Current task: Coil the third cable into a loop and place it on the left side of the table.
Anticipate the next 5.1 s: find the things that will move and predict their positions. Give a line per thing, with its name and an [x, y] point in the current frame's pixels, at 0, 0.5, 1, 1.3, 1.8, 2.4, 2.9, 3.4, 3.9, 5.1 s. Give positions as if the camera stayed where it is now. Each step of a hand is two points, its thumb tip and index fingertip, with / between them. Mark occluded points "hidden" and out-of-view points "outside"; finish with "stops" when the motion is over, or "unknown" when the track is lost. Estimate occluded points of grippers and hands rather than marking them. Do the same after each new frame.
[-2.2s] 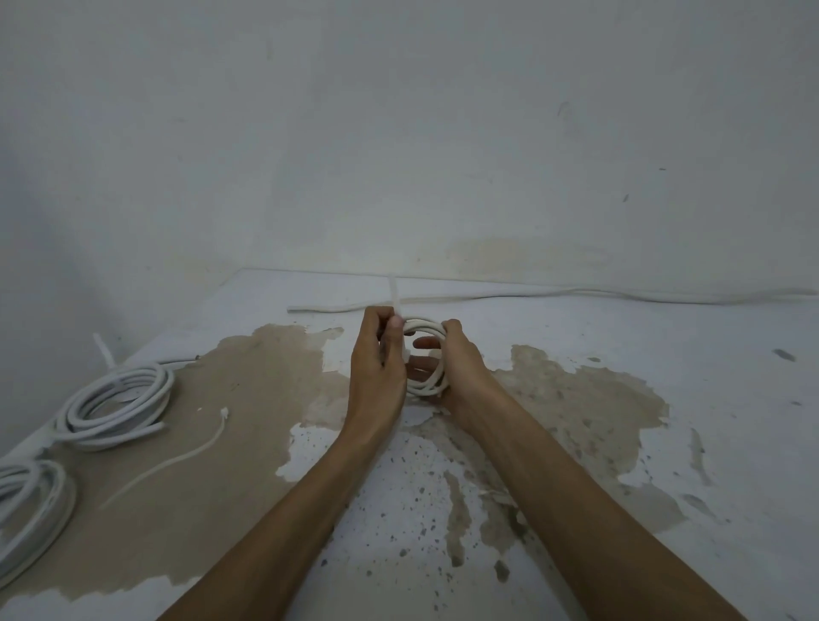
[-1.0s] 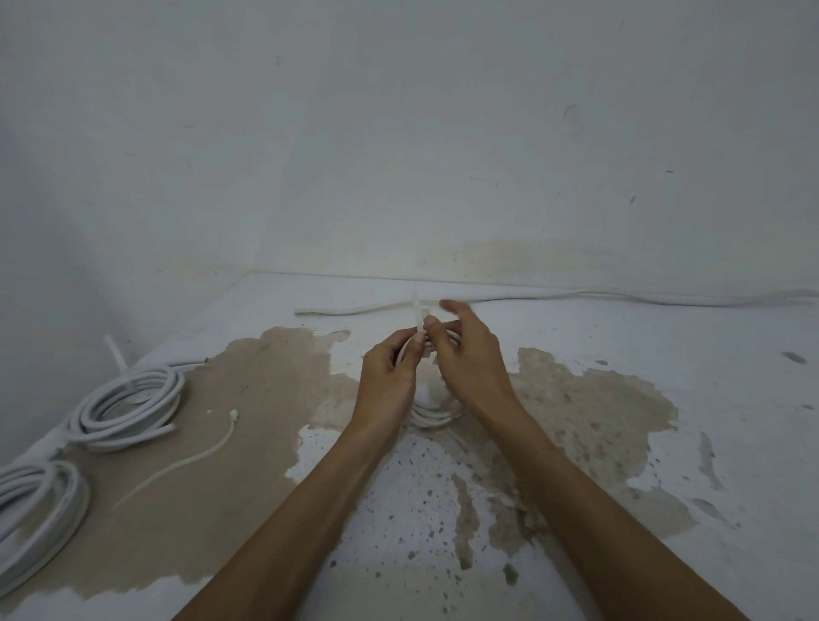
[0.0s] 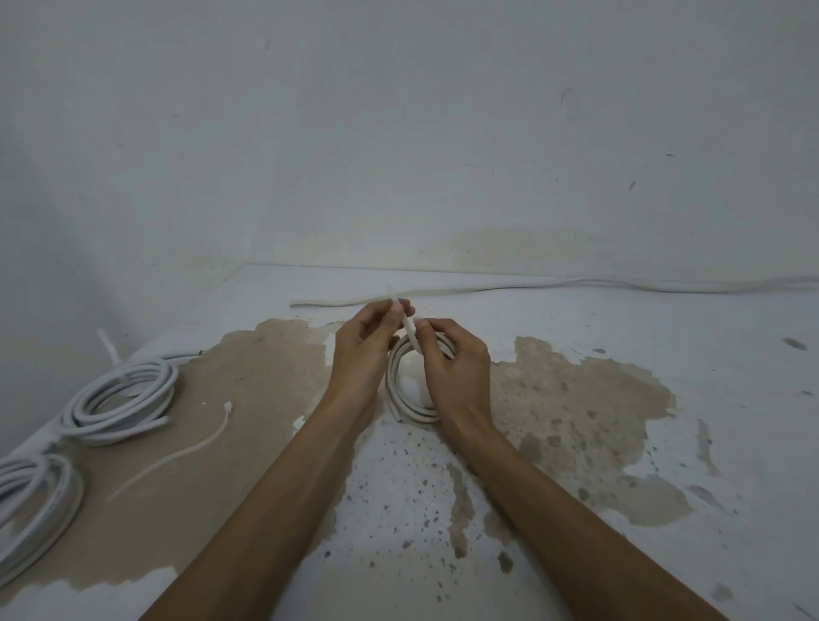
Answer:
small cream cable coil: [420, 376] [416, 378] [412, 380] [412, 380] [403, 385] [403, 390] [404, 393] [397, 392] [413, 372] [409, 378]
white zip tie: [407, 323] [411, 331] [408, 328] [409, 327] [394, 333] [386, 330] [383, 330] [375, 332] hidden [438, 312]
left hand: [397, 305]/[409, 308] [405, 324]/[406, 343] [408, 323]/[417, 342] [411, 318]/[412, 333] [395, 322]/[403, 320] [383, 313]/[384, 312] [374, 305]/[376, 308] [367, 304]/[370, 307] [389, 307]/[399, 329] [387, 334]/[394, 361]
right hand: [425, 322]/[415, 319] [425, 322]/[418, 318] [419, 328]/[412, 318] [419, 328]/[408, 319] [388, 338]/[391, 327] [388, 331]/[391, 353] [392, 337]/[389, 354] [385, 334]/[382, 356] [422, 312]/[410, 339] [425, 327]/[417, 332]

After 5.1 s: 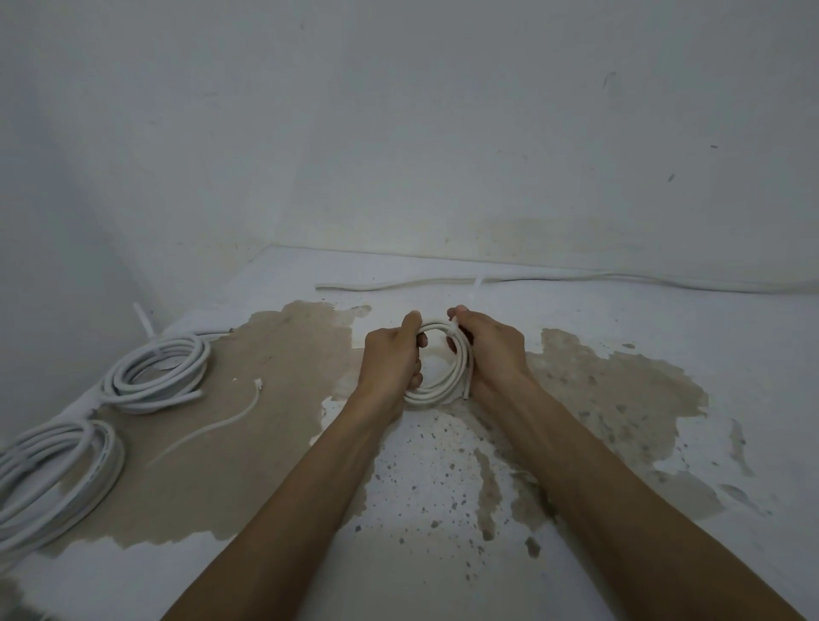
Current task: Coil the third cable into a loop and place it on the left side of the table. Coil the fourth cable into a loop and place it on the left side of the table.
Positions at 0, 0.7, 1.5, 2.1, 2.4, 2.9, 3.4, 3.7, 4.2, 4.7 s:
small cream cable coil: [438, 364] [409, 351] [305, 332] [299, 335] stops
thick white cable: [584, 277] [584, 277] [584, 277] [584, 277] [584, 277] [580, 273] [634, 246] [752, 260] outside hidden
white zip tie: [468, 300] [427, 293] [286, 293] [291, 303] [294, 308] hidden hidden hidden hidden hidden
left hand: [417, 319]/[424, 346] [374, 316]/[398, 338] [271, 312]/[272, 345] [329, 313]/[321, 305] [398, 297]/[387, 274] [405, 272]/[399, 277] [454, 222]/[444, 241] [480, 213]/[473, 247] [621, 285]/[375, 412] [202, 209]/[190, 522]
right hand: [455, 314]/[446, 319] [427, 306]/[407, 320] [330, 310]/[330, 298] [386, 309]/[391, 294] [493, 306]/[500, 292] [532, 308]/[541, 293] [593, 277]/[613, 237] [715, 265]/[702, 270] outside unknown

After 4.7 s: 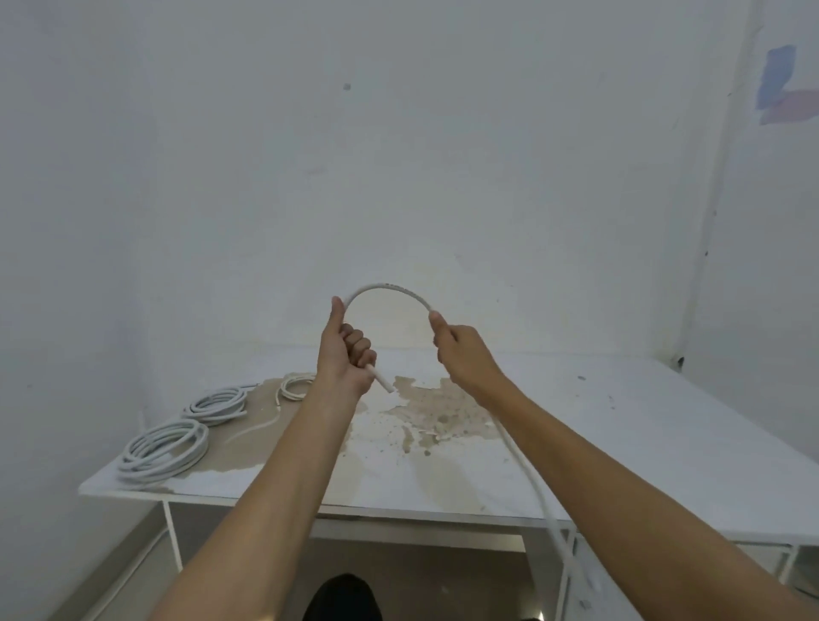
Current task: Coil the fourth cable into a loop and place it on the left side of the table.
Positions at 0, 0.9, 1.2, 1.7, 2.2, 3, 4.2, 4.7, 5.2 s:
thick white cable: [433, 311] [475, 290] [470, 306] [472, 316] [433, 299] [374, 365] [382, 373] [382, 394] [397, 398]
left hand: [343, 296]/[339, 340] [351, 359]/[362, 348] [374, 424]/[361, 397] [370, 414]/[359, 380] [404, 351]/[358, 368] [353, 338]/[388, 360] [370, 316]/[354, 351] [378, 340]/[356, 376] [414, 407]/[385, 443]
right hand: [431, 310]/[447, 349] [485, 296]/[512, 333] [481, 311]/[512, 346] [482, 321]/[515, 353] [439, 302]/[452, 345] [386, 380]/[389, 391] [396, 406]/[453, 391] [432, 423]/[471, 445] [412, 381]/[432, 398]

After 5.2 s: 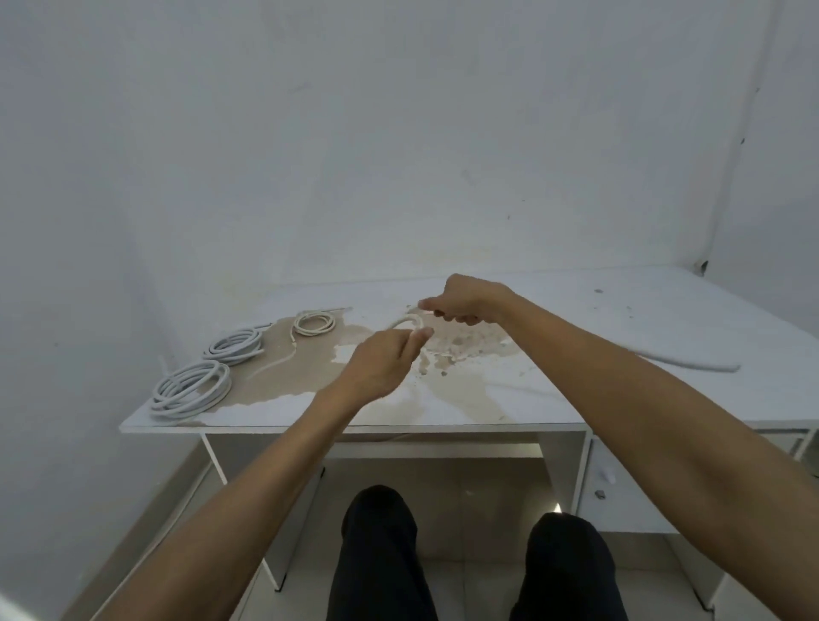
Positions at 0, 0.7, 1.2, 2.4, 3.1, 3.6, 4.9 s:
thick white cable: [409, 321] [377, 303] [373, 309] [384, 323] [392, 344] hidden [414, 351]
left hand: [427, 326]/[401, 363] [373, 296]/[382, 336] [352, 285]/[392, 295] [366, 267]/[364, 299] [416, 348]/[417, 389] [393, 326]/[410, 367] [389, 312]/[410, 346]
right hand: [424, 303]/[445, 317] [392, 296]/[391, 318] [381, 316]/[382, 298] [410, 340]/[462, 328] [417, 317]/[412, 338] [414, 323]/[416, 300] [427, 334]/[422, 321]

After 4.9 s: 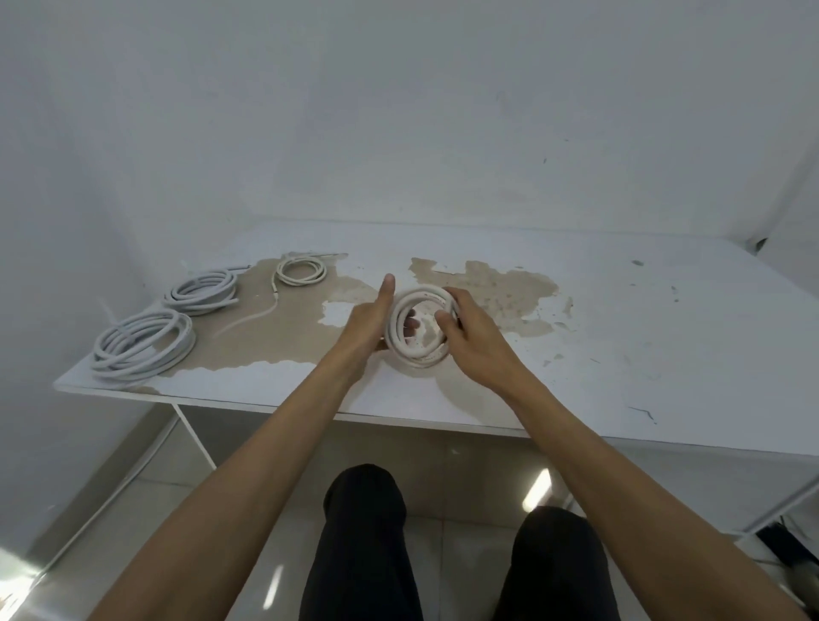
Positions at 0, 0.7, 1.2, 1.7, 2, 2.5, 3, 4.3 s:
thick white cable: [421, 327] [425, 313] [432, 303] [414, 311] [414, 312] [419, 312] [443, 307] [418, 314]
white zip tie: [251, 318] [251, 318] [251, 318] [251, 318] [251, 318] [224, 312] [404, 266] [412, 275]
left hand: [394, 275]/[417, 318] [405, 297]/[408, 316] [414, 286]/[420, 302] [391, 279]/[404, 303] [318, 276]/[315, 282] [278, 291]/[277, 292] [388, 241]/[399, 234] [418, 282]/[417, 268]
right hand: [440, 309]/[435, 290] [431, 290]/[438, 283] [465, 277]/[446, 296] [444, 288]/[430, 302] [451, 287]/[434, 302] [455, 286]/[440, 302] [486, 285]/[465, 300] [446, 272]/[424, 300]

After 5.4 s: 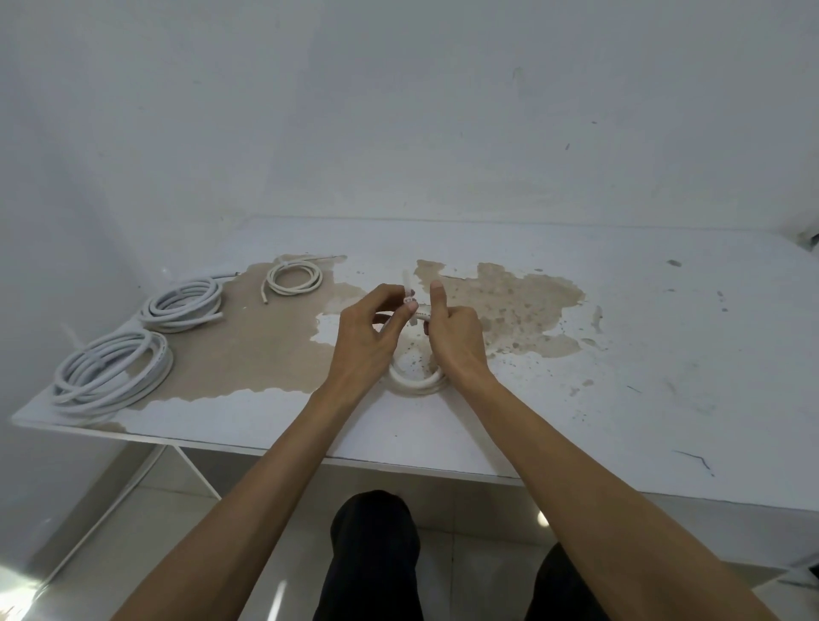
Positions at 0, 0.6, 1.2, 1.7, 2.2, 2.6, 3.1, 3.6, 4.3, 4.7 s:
white zip tie: [408, 294] [418, 320] [415, 313] [418, 307] stops
left hand: [412, 301]/[412, 292] [420, 306]/[411, 317] [415, 310]/[406, 313] [409, 302]/[413, 306] [413, 302]/[419, 305] [413, 297]/[420, 302] [421, 295]/[425, 302] [423, 302]/[427, 307] [422, 301]/[426, 309] [419, 296]/[425, 302]
right hand: [436, 279]/[430, 331] [423, 277]/[431, 335] [423, 302]/[412, 312] [428, 297]/[415, 302] [432, 297]/[411, 313] [432, 299]/[407, 314] [436, 298]/[412, 305] [437, 300]/[416, 314] [439, 297]/[422, 320] [434, 297]/[417, 299]

